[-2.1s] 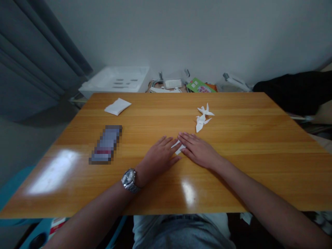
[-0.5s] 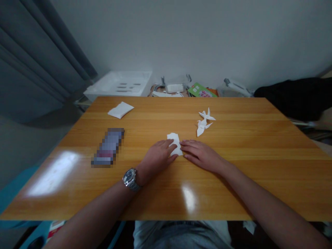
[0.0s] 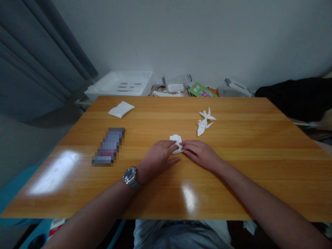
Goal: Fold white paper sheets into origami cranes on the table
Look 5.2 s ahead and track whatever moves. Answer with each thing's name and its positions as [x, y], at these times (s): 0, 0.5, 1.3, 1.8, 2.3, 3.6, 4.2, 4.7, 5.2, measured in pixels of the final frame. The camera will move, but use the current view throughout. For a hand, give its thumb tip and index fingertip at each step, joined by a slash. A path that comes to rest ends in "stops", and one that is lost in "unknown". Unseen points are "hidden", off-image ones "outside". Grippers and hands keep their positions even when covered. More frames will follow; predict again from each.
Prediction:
white paper sheet, partly folded: [176, 143] [178, 144] [179, 145] [179, 146] [178, 147] [182, 152] stops
left hand: [180, 159]/[180, 148] [178, 150]/[179, 147] [178, 150]/[179, 148] [178, 148]/[179, 142] [178, 149]/[178, 142] [182, 146]/[180, 147] stops

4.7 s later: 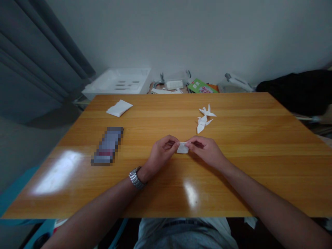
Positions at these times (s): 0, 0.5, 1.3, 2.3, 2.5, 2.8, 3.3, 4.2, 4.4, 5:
white paper sheet, partly folded: [183, 148] [183, 150] [182, 148] [183, 149] [183, 149] [183, 150] [181, 156] [181, 154] stops
right hand: [186, 145]/[186, 147] [186, 145]/[186, 147] [185, 145]/[186, 151] [186, 146]/[186, 150] [186, 144]/[185, 148] [186, 145]/[185, 150] [182, 149]/[182, 155] [186, 148]/[182, 151] [186, 146]/[184, 149] [186, 148]/[185, 150]

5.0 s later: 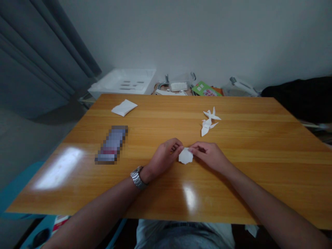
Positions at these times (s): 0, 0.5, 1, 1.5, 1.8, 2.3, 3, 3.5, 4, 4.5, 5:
white paper sheet, partly folded: [186, 156] [189, 154] [191, 152] [189, 149] [188, 149] [186, 147] [180, 143] [179, 144] [182, 145] stops
left hand: [183, 148]/[182, 151] [181, 149]/[182, 146] [183, 158]/[188, 152] [186, 158]/[186, 150] [186, 155]/[185, 151] [182, 147]/[179, 148] [171, 138]/[170, 139] [171, 140]/[175, 136] [179, 151]/[182, 147] [181, 151]/[182, 147] [183, 151]/[182, 148]
right hand: [189, 150]/[188, 153] [191, 147]/[190, 150] [192, 145]/[190, 146] [194, 144]/[192, 145] [195, 144]/[193, 146] [192, 153]/[191, 155] [190, 157]/[185, 154] [188, 157]/[181, 152] [191, 153]/[185, 153] [190, 154]/[186, 152] [191, 154]/[186, 150]

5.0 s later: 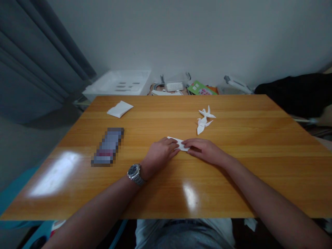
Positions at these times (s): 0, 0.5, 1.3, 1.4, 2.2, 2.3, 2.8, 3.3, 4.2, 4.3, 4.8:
white paper sheet, partly folded: [180, 144] [181, 144] [182, 145] [182, 145] [182, 152] [181, 153] [179, 157] [180, 158] [178, 158] [177, 157] [174, 150]
left hand: [179, 150]/[179, 147] [182, 160]/[185, 151] [182, 162]/[187, 153] [182, 162]/[186, 153] [181, 149]/[180, 150] [181, 150]/[180, 152] [182, 150]/[181, 155] [183, 152]/[181, 156] [185, 154]/[182, 159] [185, 154]/[181, 159] [180, 144]/[174, 151]
right hand: [187, 152]/[183, 149] [189, 144]/[187, 146] [187, 143]/[187, 143] [187, 143]/[187, 143] [184, 151]/[184, 153] [185, 151]/[184, 154] [184, 154]/[183, 155] [185, 154]/[186, 157] [186, 155]/[187, 157] [186, 154]/[187, 156] [193, 145]/[192, 148]

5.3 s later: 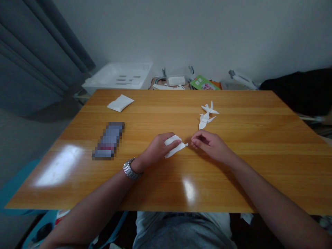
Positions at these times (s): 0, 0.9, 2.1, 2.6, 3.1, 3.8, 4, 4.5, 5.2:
white paper sheet, partly folded: [175, 145] [173, 140] [181, 142] stops
left hand: [181, 141]/[176, 146] [175, 136]/[175, 137] [179, 151]/[182, 145] [182, 149]/[181, 144] [184, 155]/[188, 149] [184, 158]/[189, 149] [184, 158]/[188, 149] [183, 157]/[188, 149] [184, 160]/[190, 149]
right hand: [193, 141]/[192, 143] [200, 133]/[196, 133] [191, 148]/[186, 147] [191, 148]/[186, 144] [192, 141]/[190, 142] [189, 140]/[190, 140] stops

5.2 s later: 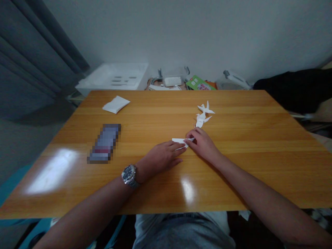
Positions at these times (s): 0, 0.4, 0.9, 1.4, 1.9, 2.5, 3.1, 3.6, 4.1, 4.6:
white paper sheet, partly folded: [181, 142] [178, 137] [177, 137] [178, 137] [177, 137] [174, 134] [177, 136] [178, 139] stops
left hand: [182, 160]/[188, 150] [179, 155]/[183, 143] [178, 156]/[182, 143] [178, 156]/[182, 144] [178, 155]/[182, 143] [176, 153]/[177, 140] [177, 151]/[176, 139] [174, 149]/[177, 143] [175, 149]/[178, 143] [174, 145]/[176, 144]
right hand: [186, 140]/[188, 140] [188, 141]/[183, 134] [190, 145]/[182, 139] [193, 139]/[188, 132] [189, 146]/[182, 139] [187, 149]/[181, 144] [186, 149]/[180, 144] [187, 146]/[180, 139] [188, 144]/[184, 144] [187, 143]/[185, 143]

